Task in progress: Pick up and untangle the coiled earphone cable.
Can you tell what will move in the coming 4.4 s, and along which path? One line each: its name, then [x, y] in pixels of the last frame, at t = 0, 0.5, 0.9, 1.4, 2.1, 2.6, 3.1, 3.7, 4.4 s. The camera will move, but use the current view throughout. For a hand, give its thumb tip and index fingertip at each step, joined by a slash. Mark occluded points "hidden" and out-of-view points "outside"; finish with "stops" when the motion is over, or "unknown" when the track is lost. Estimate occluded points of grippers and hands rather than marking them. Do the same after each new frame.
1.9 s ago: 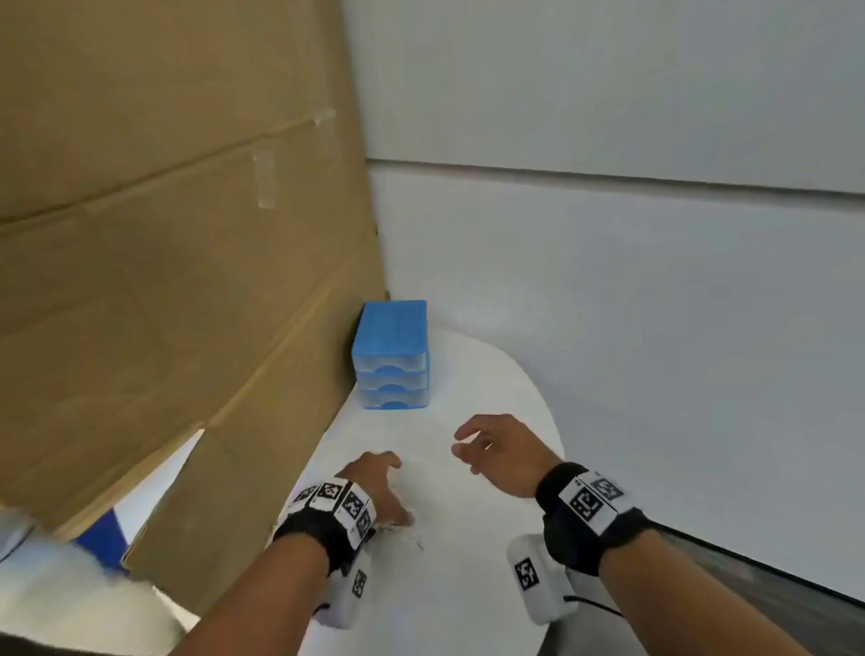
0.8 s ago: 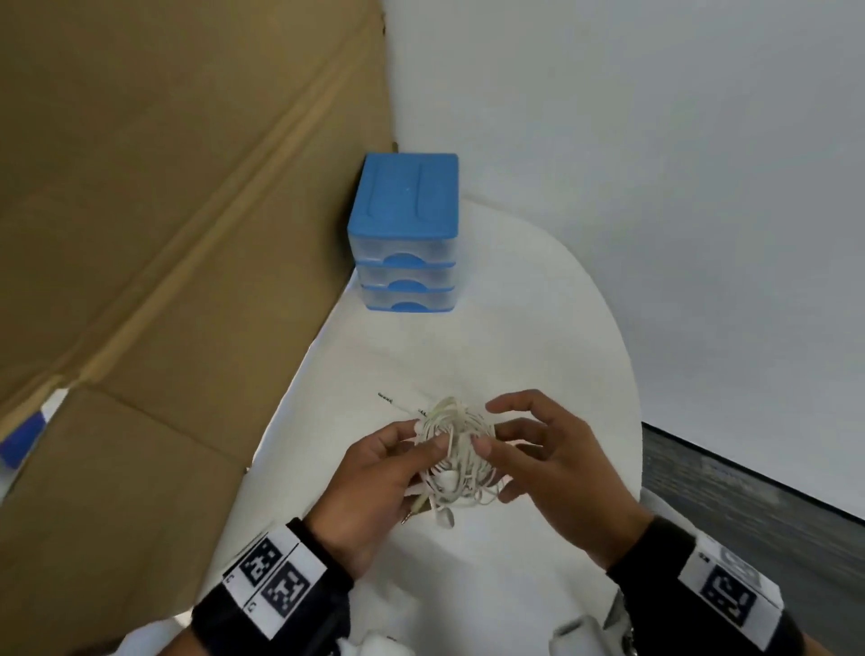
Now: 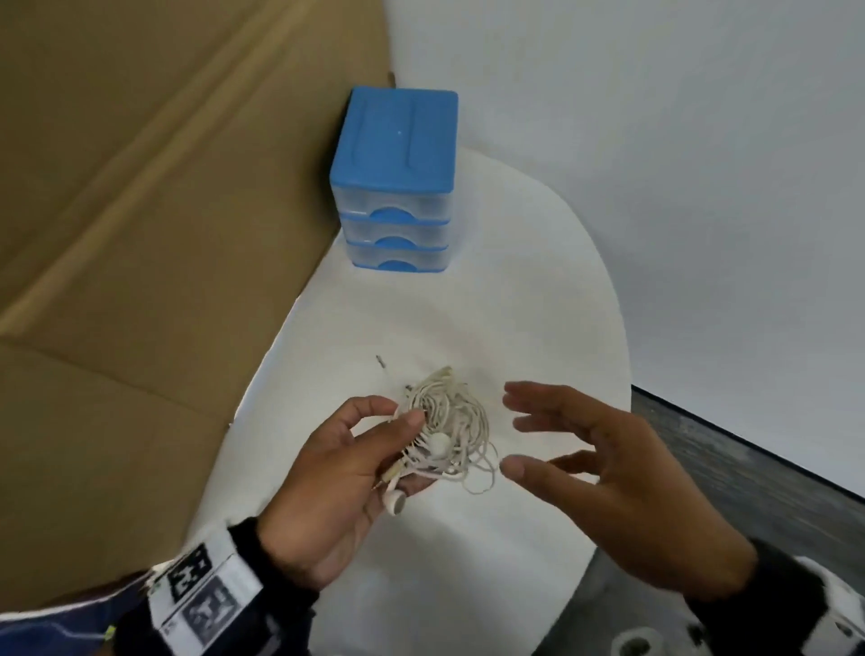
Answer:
tangled white earphone cable: [443, 430] [568, 445] [554, 467] [516, 484] [536, 546] [520, 535] [519, 536] [524, 546] [533, 554]
left hand: [423, 416]/[406, 404] [526, 452]/[508, 396] [570, 551]/[536, 430] [484, 445]/[486, 456] [518, 474]/[521, 474] [513, 464]/[526, 434] [504, 451]/[512, 482] [497, 453]/[503, 444] [502, 453]/[524, 493]
right hand: [502, 470]/[500, 392] [553, 450]/[551, 444] [573, 452]/[537, 445] [542, 461]/[547, 433] [541, 458]/[528, 486] [538, 475]/[532, 483] [525, 488]/[531, 474] [535, 477]/[528, 494] [523, 495]/[517, 476]

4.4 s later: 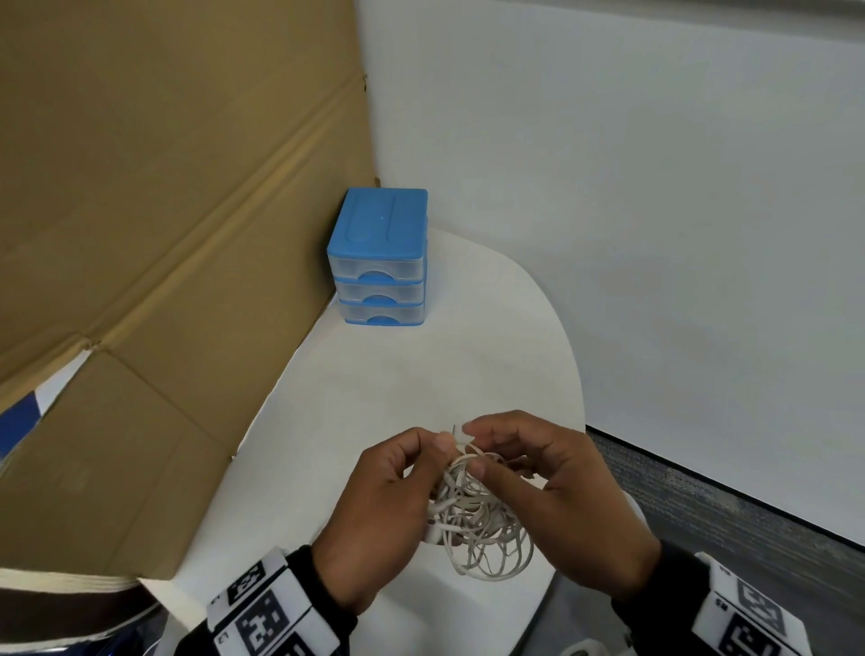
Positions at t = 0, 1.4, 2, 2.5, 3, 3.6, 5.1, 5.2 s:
tangled white earphone cable: [477, 514] [463, 448] [490, 465] [482, 462] [472, 457] [463, 469] [425, 430] [424, 429]
left hand: [452, 436]/[471, 470] [446, 457]/[458, 433] [446, 466]/[492, 430] [452, 432]/[485, 416] [457, 448]/[469, 433] [449, 444]/[455, 454] [390, 393]/[417, 391] [392, 391]/[418, 390]
right hand: [469, 468]/[460, 447] [518, 411]/[516, 411] [503, 437]/[495, 439] [499, 442]/[499, 441] [473, 461]/[487, 434] [503, 430]/[508, 440] [487, 467]/[483, 473] [500, 443]/[495, 441]

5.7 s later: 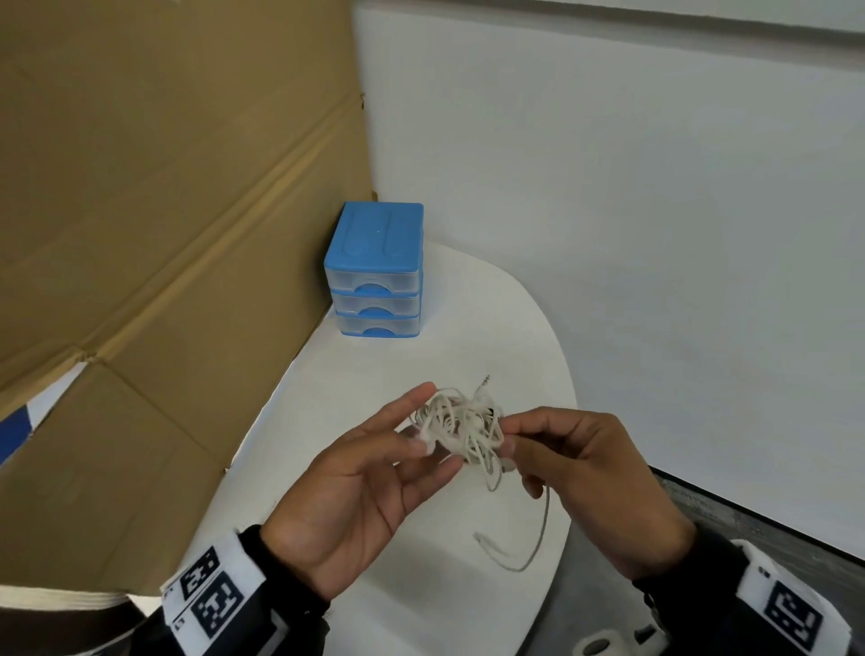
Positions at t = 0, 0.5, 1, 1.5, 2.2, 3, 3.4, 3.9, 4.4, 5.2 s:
tangled white earphone cable: [462, 429] [474, 459] [462, 443] [452, 468] [450, 484] [458, 477] [460, 485] [454, 477] [441, 485] [408, 471]
left hand: [435, 465]/[447, 392] [463, 484]/[463, 428] [446, 475]/[439, 380] [423, 419]/[454, 403] [421, 448]/[458, 414] [447, 470]/[472, 415] [439, 460]/[468, 418] [447, 462]/[454, 403] [435, 466]/[440, 409] [422, 428]/[430, 391]
right hand: [501, 446]/[489, 441] [498, 451]/[499, 447] [505, 435]/[506, 448] [486, 451]/[482, 458] [490, 449]/[484, 455] [490, 444]/[485, 456] [481, 457]/[474, 467] [502, 445]/[480, 441] [511, 438]/[508, 454] [665, 293]/[687, 349]

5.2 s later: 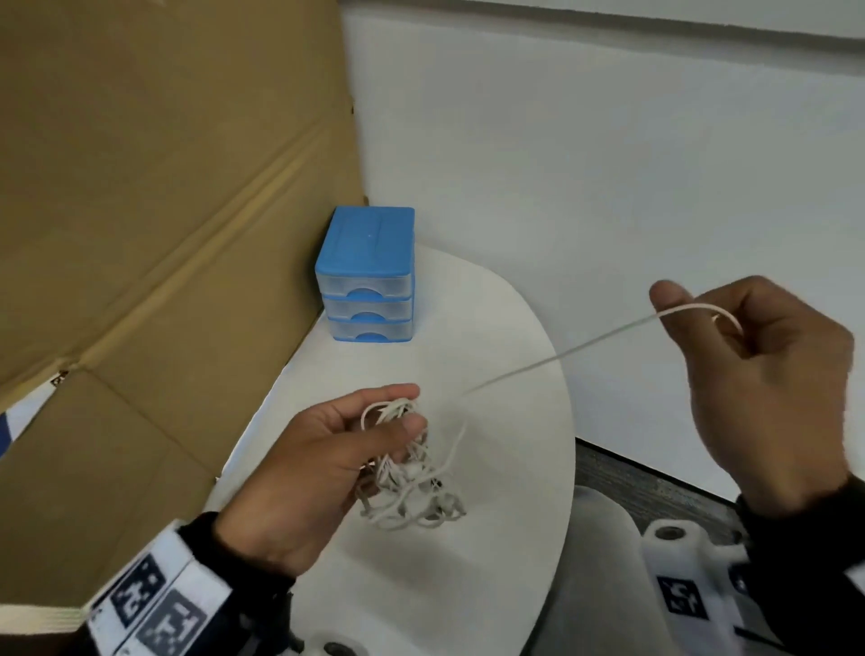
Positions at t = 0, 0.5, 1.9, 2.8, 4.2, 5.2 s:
tangled white earphone cable: [406, 473] [455, 503] [430, 437] [441, 451] [462, 472] [437, 503]
left hand: [419, 430]/[426, 392] [438, 438]/[466, 416] [440, 436]/[425, 381] [426, 447]/[425, 387] [467, 492]/[458, 444] [460, 453]/[466, 456]
right hand: [658, 289]/[680, 345] [487, 426]/[487, 416] [509, 417]/[507, 431] [490, 465]/[510, 477] [480, 473]/[472, 476] [452, 486]/[444, 440]

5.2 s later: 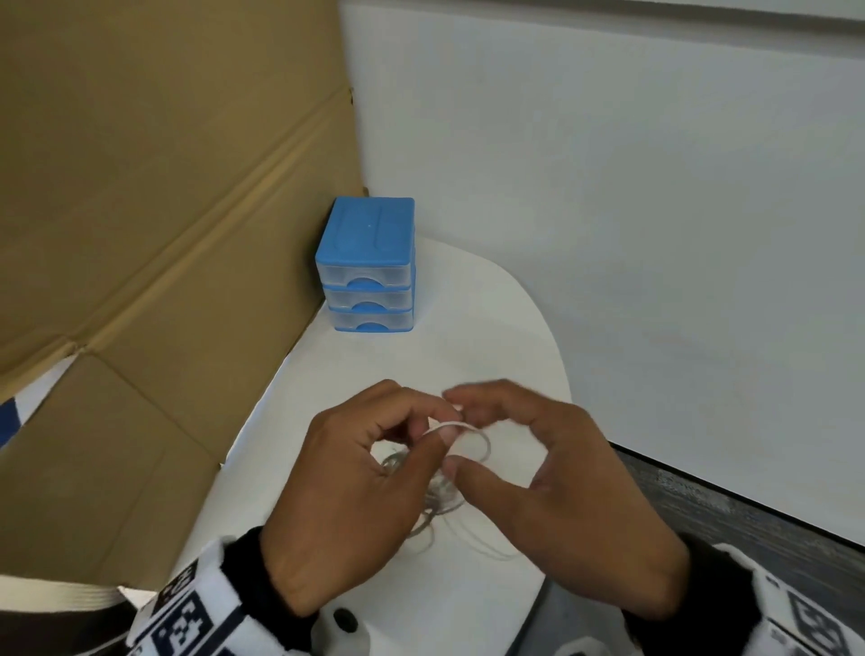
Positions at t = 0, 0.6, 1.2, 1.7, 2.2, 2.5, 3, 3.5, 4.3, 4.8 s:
tangled white earphone cable: [432, 480] [420, 526] [389, 497] [411, 435] [448, 475] [455, 481] [454, 468] [454, 478] [452, 498] [443, 510]
left hand: [455, 433]/[461, 436] [429, 488]/[436, 473] [400, 464]/[390, 465] [417, 463]/[409, 403] [446, 477]/[433, 403] [450, 473]/[442, 414] [448, 463]/[442, 409] [447, 445]/[449, 446] [468, 434]/[475, 410] [447, 450]/[470, 439]
right hand: [447, 465]/[439, 420] [513, 358]/[493, 385] [530, 369]/[537, 402] [455, 497]/[459, 497] [469, 439]/[465, 461] [469, 453]/[466, 467] [469, 452]/[463, 454] [458, 461]/[440, 420] [469, 442]/[450, 457] [520, 383]/[526, 411]

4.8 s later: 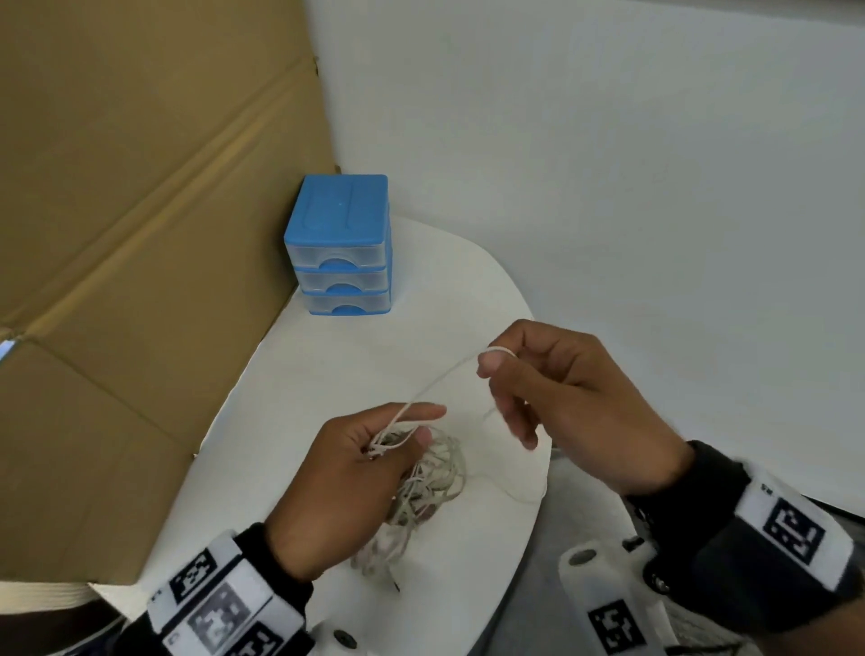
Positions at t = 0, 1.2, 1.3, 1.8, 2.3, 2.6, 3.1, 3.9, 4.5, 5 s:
tangled white earphone cable: [416, 487] [358, 464] [348, 455] [375, 443] [432, 469] [393, 485] [409, 453] [377, 472] [396, 466] [372, 430]
left hand: [421, 428]/[443, 416] [382, 419]/[385, 425] [368, 410]/[372, 416] [401, 415]/[398, 394] [431, 520]/[461, 424] [419, 422]/[416, 408] [408, 468]/[409, 363] [392, 410]/[405, 406] [412, 439]/[399, 435] [371, 398]/[381, 393]
right hand: [491, 356]/[498, 385] [476, 445]/[489, 409] [498, 411]/[512, 408] [586, 312]/[600, 337] [478, 441]/[425, 369] [449, 431]/[440, 428] [444, 400]/[437, 422] [491, 365]/[514, 379] [458, 387]/[462, 404] [504, 334]/[513, 351]

